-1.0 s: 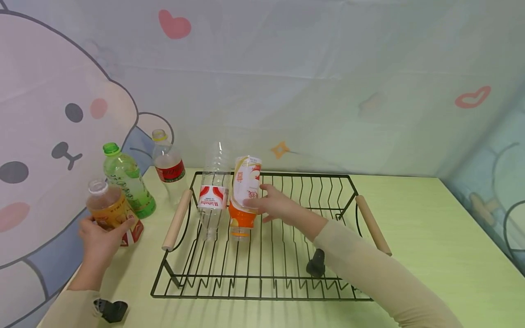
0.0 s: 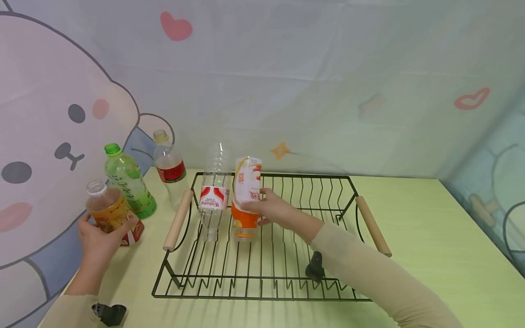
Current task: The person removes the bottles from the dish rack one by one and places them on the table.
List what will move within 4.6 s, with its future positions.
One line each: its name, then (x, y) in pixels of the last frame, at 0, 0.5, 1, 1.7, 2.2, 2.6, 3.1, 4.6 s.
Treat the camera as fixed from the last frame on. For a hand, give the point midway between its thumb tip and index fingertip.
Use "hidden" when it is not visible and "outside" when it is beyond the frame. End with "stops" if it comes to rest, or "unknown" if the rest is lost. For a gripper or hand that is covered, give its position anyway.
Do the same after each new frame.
orange and white drink bottle: (248, 197) (253, 184) (263, 175) (270, 175) (272, 177) (270, 183) (268, 191) (258, 195)
left hand: (118, 212) (97, 197) (134, 174) (197, 169) (224, 172) (242, 176) (254, 184) (250, 189)
right hand: (247, 197) (254, 186) (262, 177) (272, 177) (276, 178) (272, 180) (271, 186) (261, 188)

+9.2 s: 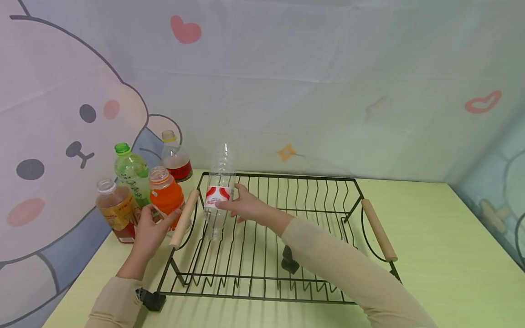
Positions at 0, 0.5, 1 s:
clear water bottle with red and white label: (219, 191) (222, 186) (234, 174)
right hand: (226, 191) (229, 186) (240, 177)

